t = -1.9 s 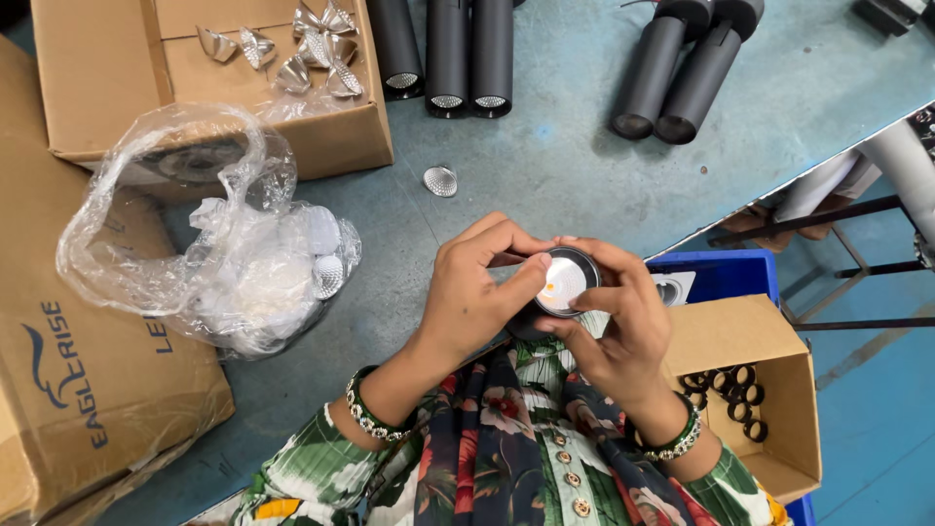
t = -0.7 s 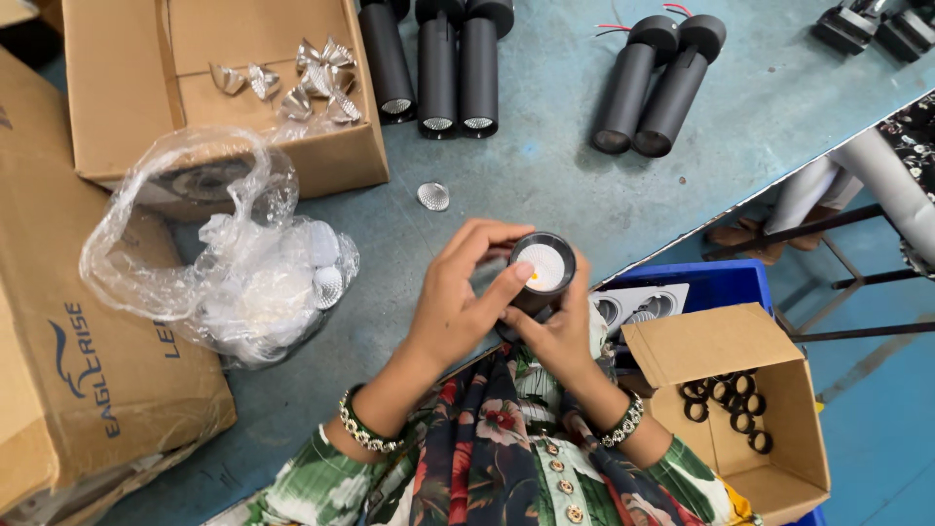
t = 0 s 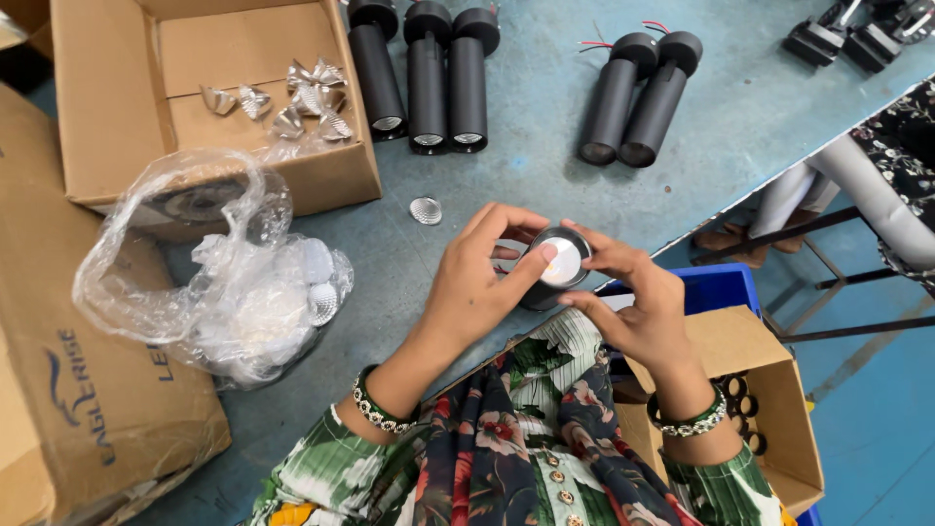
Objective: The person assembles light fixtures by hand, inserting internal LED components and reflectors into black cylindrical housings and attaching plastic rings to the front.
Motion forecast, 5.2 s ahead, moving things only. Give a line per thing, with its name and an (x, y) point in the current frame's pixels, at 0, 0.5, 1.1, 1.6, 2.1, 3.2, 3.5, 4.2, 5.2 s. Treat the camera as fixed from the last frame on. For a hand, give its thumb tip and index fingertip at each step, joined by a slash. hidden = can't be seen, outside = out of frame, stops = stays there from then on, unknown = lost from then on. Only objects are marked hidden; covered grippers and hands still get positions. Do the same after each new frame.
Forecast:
black cylindrical light housing: (551, 266) (552, 272) (525, 285) (529, 91) (546, 101) stops
black cylindrical light housing: hidden hidden hidden outside outside outside outside (627, 319) (659, 287)
left hand: (545, 251)/(540, 226) (554, 242)/(551, 239) (498, 262)/(502, 244) (474, 310)/(465, 289) (476, 311)/(474, 296) outside unknown
right hand: (559, 294)/(592, 257) (554, 301)/(579, 280) (539, 305)/(536, 247) (529, 125)/(504, 119) (536, 159)/(537, 124) (539, 202)/(538, 208) (560, 204)/(560, 194) (577, 310)/(630, 281) (643, 291)/(639, 270)

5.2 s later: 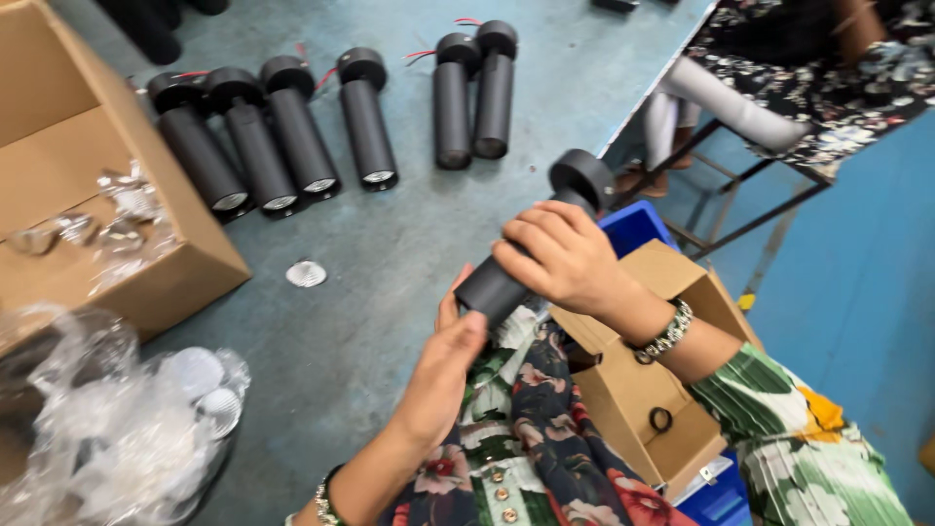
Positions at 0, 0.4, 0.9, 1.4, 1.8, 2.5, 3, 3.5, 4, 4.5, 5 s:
black cylindrical light housing: (526, 248) (523, 244) (492, 263) (491, 269) (502, 269) (466, 297) (486, 305) (477, 306) (478, 306) (473, 305) (481, 307)
silver faceted reflector cup: (305, 273) (305, 273) (305, 273) (305, 273) (305, 273) (330, 257) (460, 319) (466, 309) (475, 307) (475, 305) (483, 307)
left hand: (480, 323)/(500, 324) (418, 307)/(497, 297) (458, 351)/(466, 311) (482, 355)/(472, 321) (354, 305)/(370, 280) (353, 276)/(318, 233) (457, 350)/(464, 297) (469, 338)/(460, 310) (469, 364)/(449, 300) (470, 359)/(455, 306) (473, 361)/(458, 310)
right hand: (516, 257)/(500, 241) (502, 263)/(486, 249) (479, 276)/(464, 258) (478, 282)/(462, 263) (485, 280)/(489, 238) (432, 323)/(446, 274) (445, 329)/(455, 278) (474, 336)/(485, 300) (466, 338)/(502, 298) (464, 331)/(500, 299) (471, 341)/(512, 305)

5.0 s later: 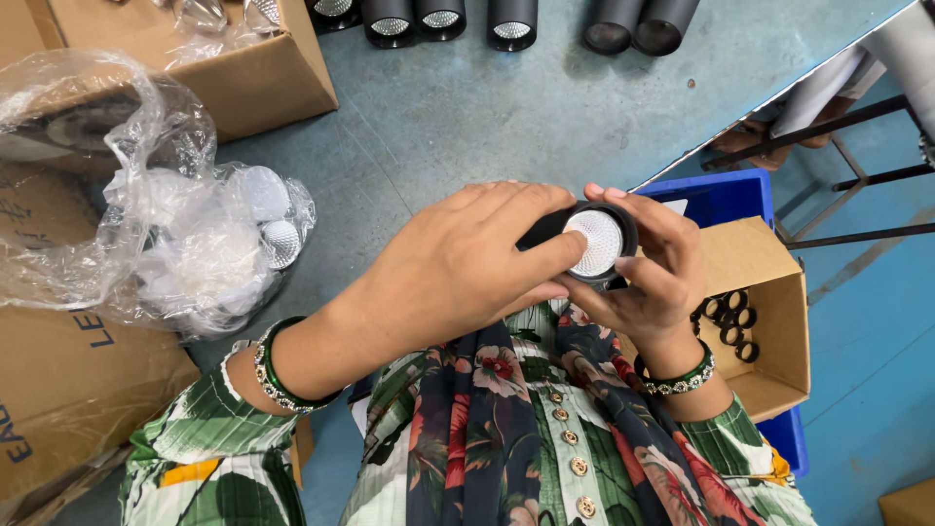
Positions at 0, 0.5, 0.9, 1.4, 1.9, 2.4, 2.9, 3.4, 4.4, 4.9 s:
black cylindrical light housing: (581, 240) (577, 232) (573, 230) (588, 243) (603, 232) (596, 231) (600, 241) (580, 240) (569, 249) (575, 254)
silver faceted reflector cup: (593, 243) (593, 235) (599, 236) (602, 245) (626, 230) (629, 230) (614, 241) (600, 245) (587, 254) (591, 261)
left hand: (557, 299)/(574, 238) (561, 296)/(572, 232) (574, 297)/(581, 217) (586, 288)/(593, 244) (579, 262)/(595, 244) (577, 263)/(605, 245) (572, 299)/(582, 251) (584, 233)/(583, 197) (563, 249)/(567, 218) (569, 262)/(574, 218)
right hand: (544, 272)/(622, 252) (546, 260)/(612, 243) (546, 278)/(629, 249) (549, 280)/(645, 258) (552, 260)/(637, 237) (550, 264)/(621, 242) (545, 272)/(617, 250) (544, 267)/(619, 253) (547, 280)/(607, 274) (549, 283)/(620, 271)

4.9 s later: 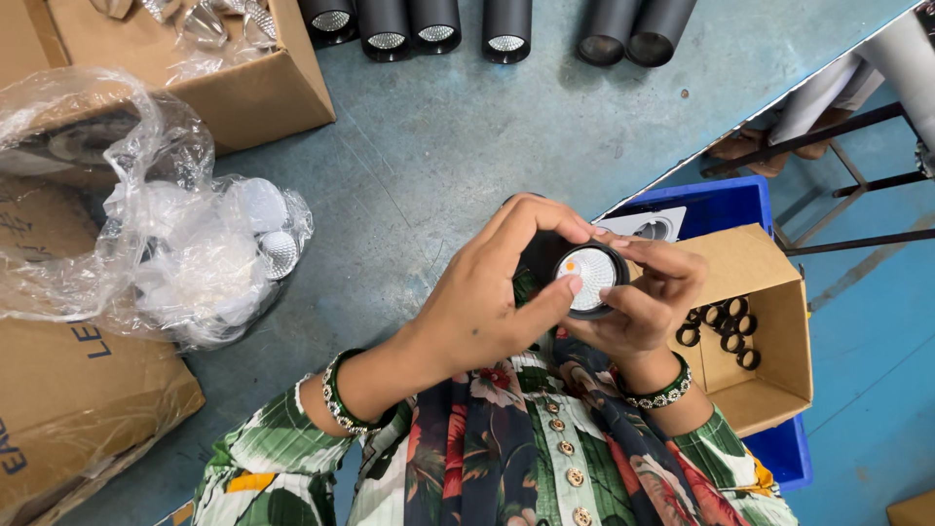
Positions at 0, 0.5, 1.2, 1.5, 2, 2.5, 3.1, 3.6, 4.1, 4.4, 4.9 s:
black cylindrical light housing: (573, 269) (568, 273) (572, 268) (589, 270) (587, 257) (588, 242) stops
silver faceted reflector cup: (587, 278) (585, 286) (577, 277) (592, 274) (591, 258) (588, 250) (594, 242) stops
left hand: (566, 277)/(571, 235) (570, 265)/(573, 232) (560, 298)/(570, 253) (573, 287)/(589, 234) (575, 277)/(576, 229) (589, 251)/(574, 231) (578, 220)/(586, 188) (581, 239)/(575, 185) (576, 237)/(580, 188) stops
right hand: (548, 297)/(617, 286) (545, 299)/(620, 287) (535, 293)/(625, 271) (536, 294)/(625, 272) (554, 267)/(626, 257) (549, 256)/(609, 236) (552, 259)/(607, 237) (557, 259)/(628, 247) (566, 260)/(627, 238) (565, 261)/(622, 232) (560, 265)/(620, 238)

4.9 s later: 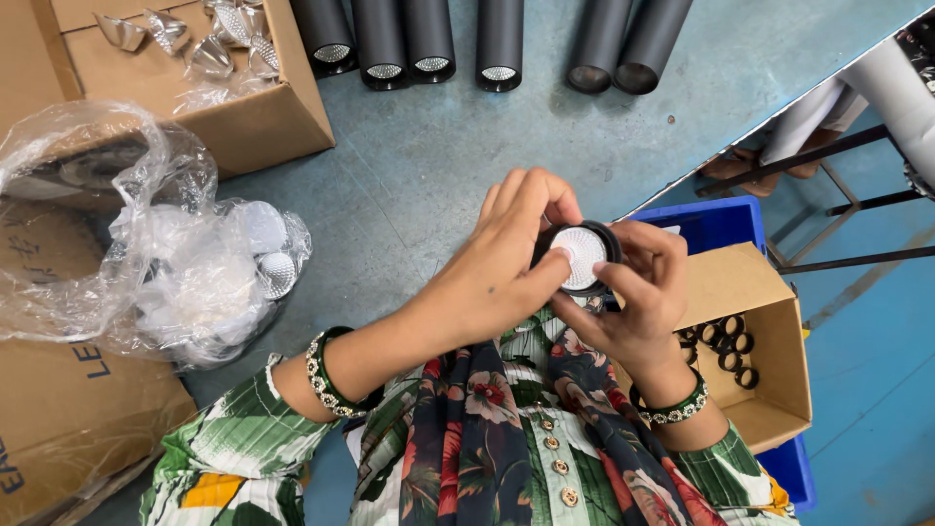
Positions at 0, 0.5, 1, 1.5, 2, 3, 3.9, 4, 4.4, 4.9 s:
black cylindrical light housing: (573, 259) (567, 267) (552, 279) (499, 249) (584, 169) (666, 357) (648, 369) (649, 374) (656, 343) (535, 263)
silver faceted reflector cup: (579, 257) (573, 270) (569, 297) (497, 249) (450, 241) (613, 270) hidden hidden hidden (417, 158)
left hand: (560, 256)/(565, 215) (557, 256)/(576, 231) (551, 282)/(568, 253) (465, 240)/(487, 208) (445, 203)/(463, 206) (613, 348)/(671, 372) (614, 388)/(657, 388) (599, 392)/(639, 380) (538, 314)/(524, 291) (428, 187)/(423, 127)
right hand: (548, 282)/(602, 255) (544, 302)/(593, 275) (544, 320)/(593, 302) (494, 280)/(514, 204) (569, 221)/(531, 174) (700, 340)/(621, 328) (694, 398)/(632, 327) (696, 400)/(634, 330) (697, 352)/(620, 307) (514, 303)/(544, 226)

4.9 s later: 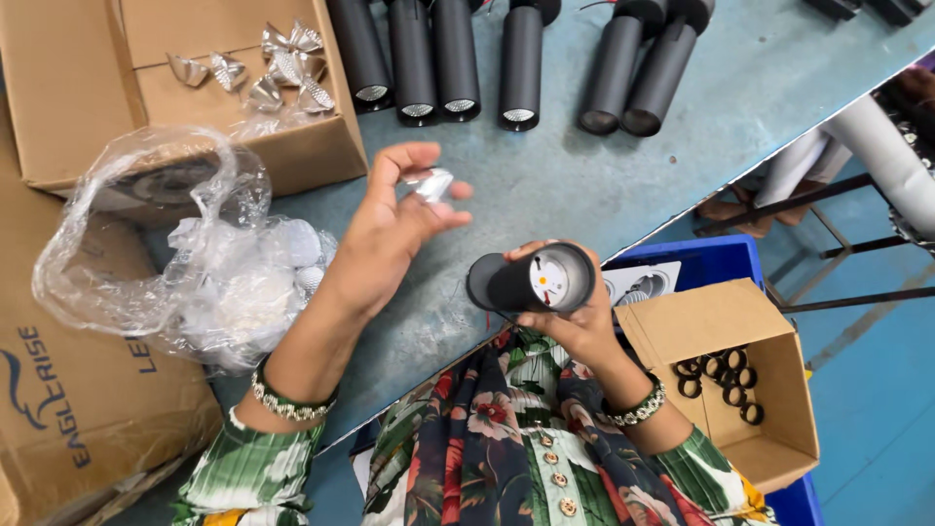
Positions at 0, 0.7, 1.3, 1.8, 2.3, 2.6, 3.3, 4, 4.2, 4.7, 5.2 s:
black cylindrical light housing: (538, 281) (552, 293) (545, 286) (546, 295) (546, 299) (544, 298) (536, 297) (539, 296) (540, 297) (547, 300) (547, 298)
silver faceted reflector cup: (430, 184) (557, 288) (551, 294) stops
left hand: (439, 210)/(435, 157) (545, 331)/(563, 264) (538, 350)/(531, 301) (541, 351)/(543, 287) (546, 351)/(547, 277) (541, 357)/(550, 276) (537, 351)/(534, 281) (535, 351)/(536, 284) (540, 354)/(542, 283) (540, 346)/(540, 275) (537, 346)/(534, 270)
right hand: (518, 319)/(545, 246) (526, 332)/(586, 294) (529, 335)/(575, 309) (529, 335)/(580, 297) (537, 335)/(569, 295) (531, 336)/(570, 300) (533, 335)/(572, 295) (530, 331)/(574, 292) (530, 333)/(573, 293) (530, 330)/(570, 278) (529, 327)/(561, 271)

